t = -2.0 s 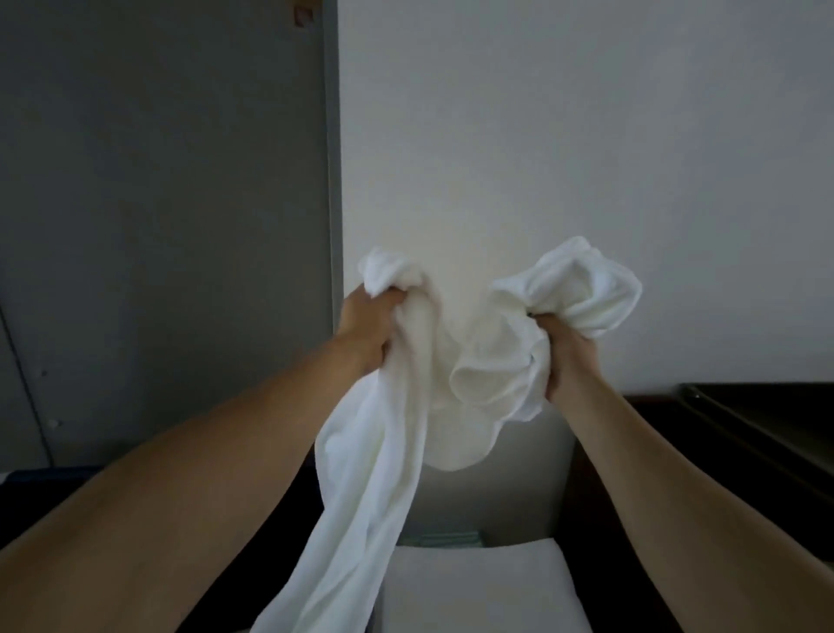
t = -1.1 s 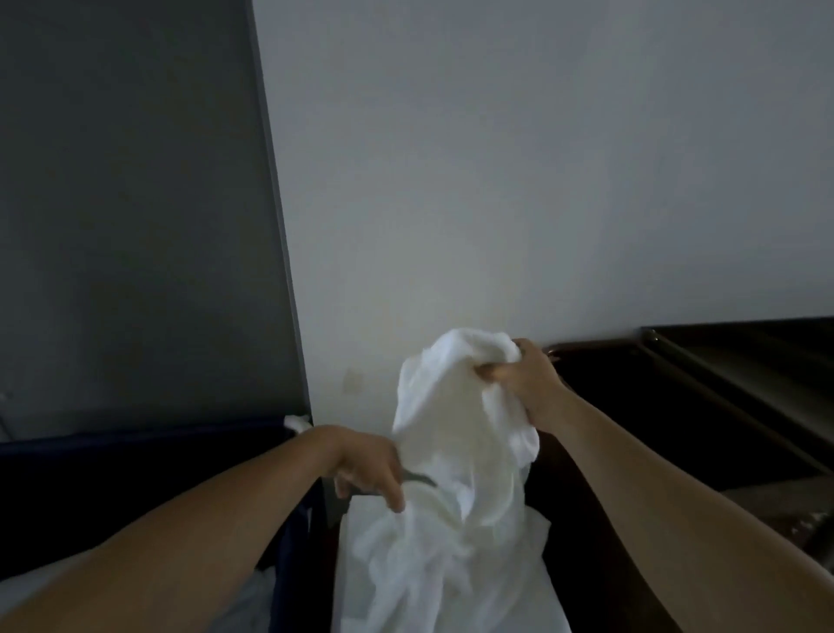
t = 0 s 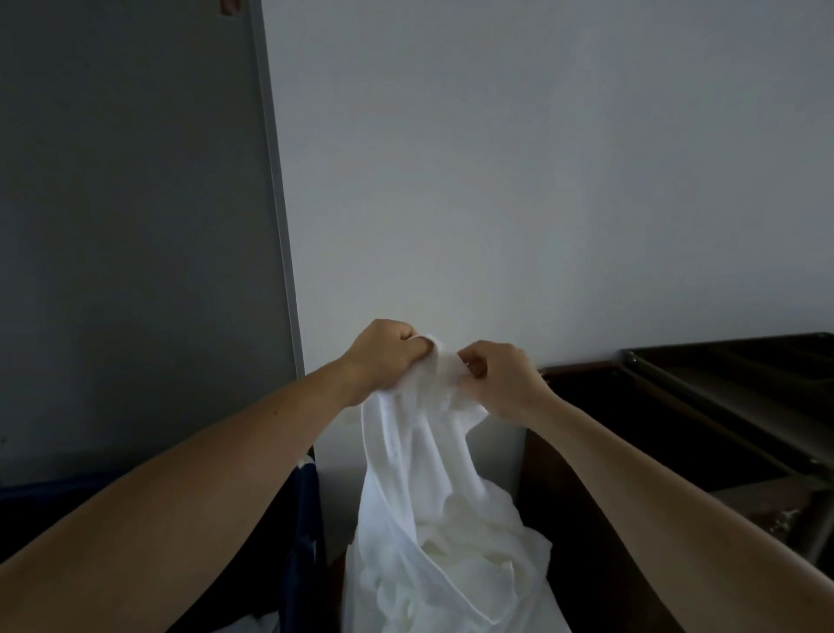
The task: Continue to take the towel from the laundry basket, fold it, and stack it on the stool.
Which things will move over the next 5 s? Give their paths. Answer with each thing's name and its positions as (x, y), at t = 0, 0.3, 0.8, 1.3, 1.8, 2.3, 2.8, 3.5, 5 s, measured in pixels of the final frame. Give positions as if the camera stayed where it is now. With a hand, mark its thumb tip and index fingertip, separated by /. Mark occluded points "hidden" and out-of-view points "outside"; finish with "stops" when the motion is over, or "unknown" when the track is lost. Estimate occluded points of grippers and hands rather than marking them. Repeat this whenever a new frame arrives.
white towel: (440, 502) (438, 495) (430, 478) (428, 480) (422, 462) (430, 442) (438, 468) (448, 450) (465, 466)
left hand: (426, 340)/(405, 356) (411, 323)/(398, 342) (397, 319)/(397, 341) (349, 322)/(350, 337) (410, 304)/(410, 319) (377, 310)/(373, 323) (435, 334)/(434, 349) (421, 334)/(446, 326) (428, 339)/(415, 353)
right hand: (456, 379)/(449, 358) (421, 405)/(432, 358) (431, 357)/(435, 357) (479, 316)/(479, 353) (425, 364)/(426, 370) (474, 250)/(464, 275) (436, 325)/(452, 341) (435, 326)/(442, 318) (514, 383)/(515, 365)

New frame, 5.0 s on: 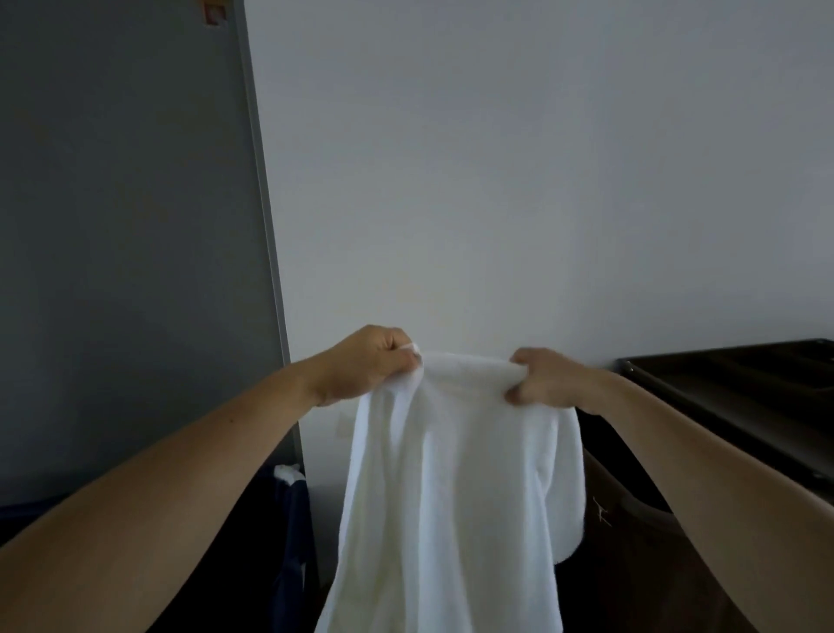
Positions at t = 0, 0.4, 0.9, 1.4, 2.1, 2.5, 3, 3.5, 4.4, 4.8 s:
white towel: (456, 489) (441, 487) (463, 492) (450, 483) (420, 503) (427, 516) (430, 534) (414, 454) (413, 337) (411, 371)
left hand: (415, 356)/(403, 371) (385, 352)/(366, 371) (447, 386)/(461, 365) (401, 347)/(388, 358) (396, 359)/(393, 378) (413, 378)/(425, 394) (416, 407)/(436, 418) (390, 302)/(394, 315) (338, 114)/(348, 141) (409, 161)/(407, 194)
right hand: (507, 400)/(508, 380) (508, 390)/(498, 384) (478, 352)/(492, 362) (525, 405)/(525, 404) (474, 407)/(460, 405) (427, 403)/(434, 394) (406, 406)/(433, 388) (427, 366)/(405, 374) (435, 252)/(452, 245) (430, 320)/(457, 337)

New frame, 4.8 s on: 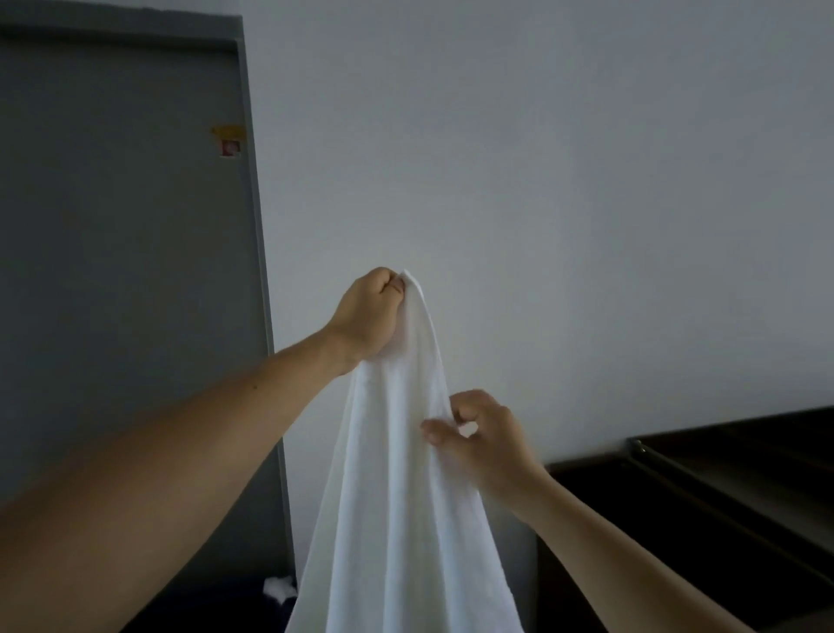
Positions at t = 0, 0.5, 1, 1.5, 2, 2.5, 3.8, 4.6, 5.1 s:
white towel: (401, 483) (389, 498) (399, 496) (390, 516) (411, 564) (432, 588) (426, 609) outside outside
left hand: (393, 274)/(393, 301) (367, 287)/(371, 313) (366, 284)/(364, 309) (346, 283)/(352, 304) (308, 322)/(308, 346) (303, 386)/(304, 367) (333, 400)/(326, 429) (348, 453)/(362, 445) (451, 490)/(460, 487)
right hand: (419, 427)/(447, 443) (429, 470)/(430, 467) (431, 408)/(434, 404) (453, 521)/(474, 540) (527, 539)/(542, 573) (514, 493)/(517, 508) (547, 542)/(584, 569) (562, 542)/(552, 530) (457, 499)/(469, 513)

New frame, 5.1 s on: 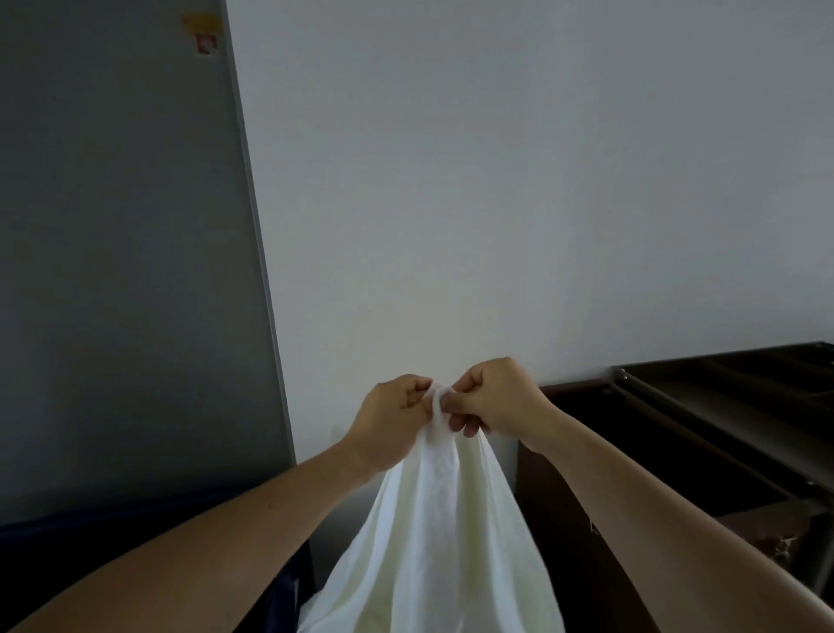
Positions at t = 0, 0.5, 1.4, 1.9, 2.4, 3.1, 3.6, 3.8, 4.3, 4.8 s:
white towel: (437, 535) (427, 548) (367, 491) (362, 498) (373, 456) (388, 331) (399, 366) (353, 404) (378, 355) (394, 386)
left hand: (435, 394)/(445, 393) (435, 405)/(440, 405) (358, 309)/(363, 306) (340, 306)/(345, 302) (270, 305)/(273, 307) (218, 191)/(222, 177) (205, 201)/(206, 192) (228, 195)/(235, 193) (237, 222)/(253, 227) (217, 198)/(241, 200)
right hand: (441, 402)/(451, 414) (421, 418)/(452, 394) (424, 578)/(417, 501) (430, 555)/(441, 523) (505, 390)/(527, 404) (457, 81)/(486, 81) (466, 92)/(494, 91) (493, 159)/(515, 161) (516, 101)/(541, 122) (525, 159)/(547, 166)

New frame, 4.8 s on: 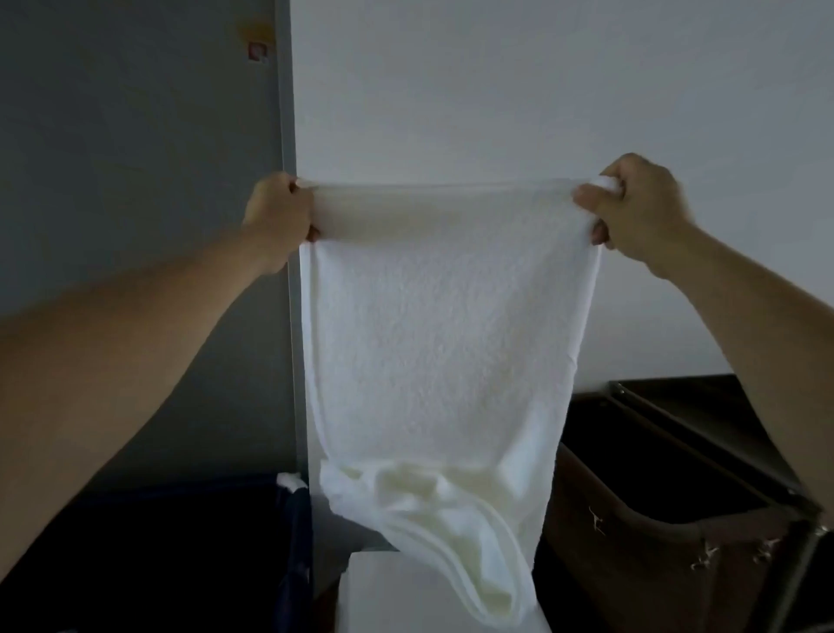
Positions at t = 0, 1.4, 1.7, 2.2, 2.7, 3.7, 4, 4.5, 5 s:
white towel: (443, 378) (459, 386) (425, 397) (449, 367) (467, 314) outside outside outside outside
left hand: (293, 198)/(312, 201) (320, 214)/(325, 213) (319, 215)/(322, 214) (347, 187)/(346, 188) (333, 189)/(340, 182) (339, 554)/(346, 554) (360, 579)/(360, 583) (358, 565)/(357, 572) outside
right hand: (578, 188)/(597, 195) (574, 208)/(583, 213) (565, 211)/(574, 215) (560, 204)/(569, 199) (592, 209)/(608, 204) (601, 526)/(600, 524) (525, 556)/(529, 559) (515, 549)/(518, 558) (541, 622)/(533, 616)

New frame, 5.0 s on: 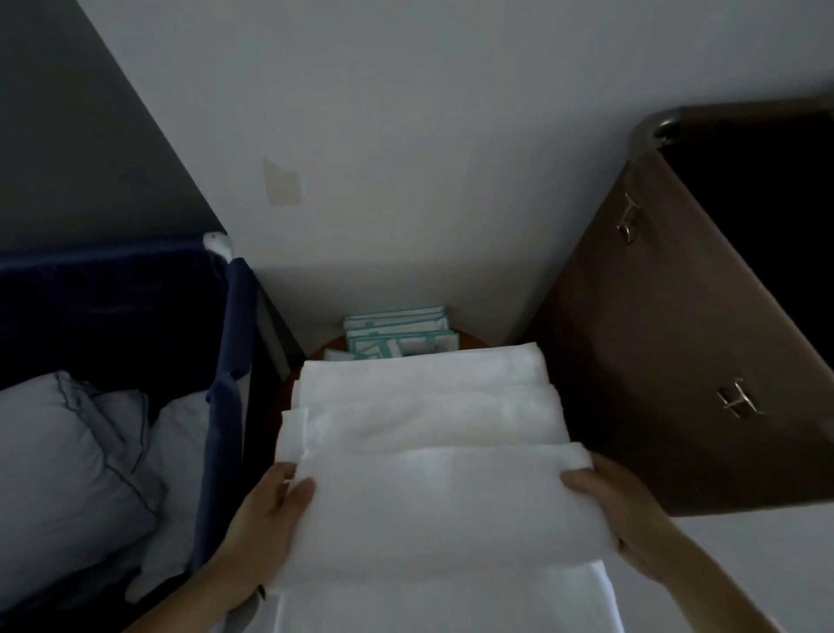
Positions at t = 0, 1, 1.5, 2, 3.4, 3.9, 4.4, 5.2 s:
white towel: (440, 502) (445, 564) (439, 584) (438, 584) (420, 389) (431, 474) (428, 496) (431, 502)
left hand: (307, 478)/(309, 480) (332, 522)/(319, 500) outside/(315, 601) outside/(286, 624) (247, 468)/(266, 466) (310, 534)/(294, 533) (313, 582)/(281, 576) (406, 570)/(373, 498)
right hand: (563, 479)/(552, 467) (543, 523)/(557, 502) (554, 601)/(571, 597) outside (608, 391)/(628, 362) (563, 498)/(582, 496) (562, 534)/(585, 532) (457, 540)/(479, 474)

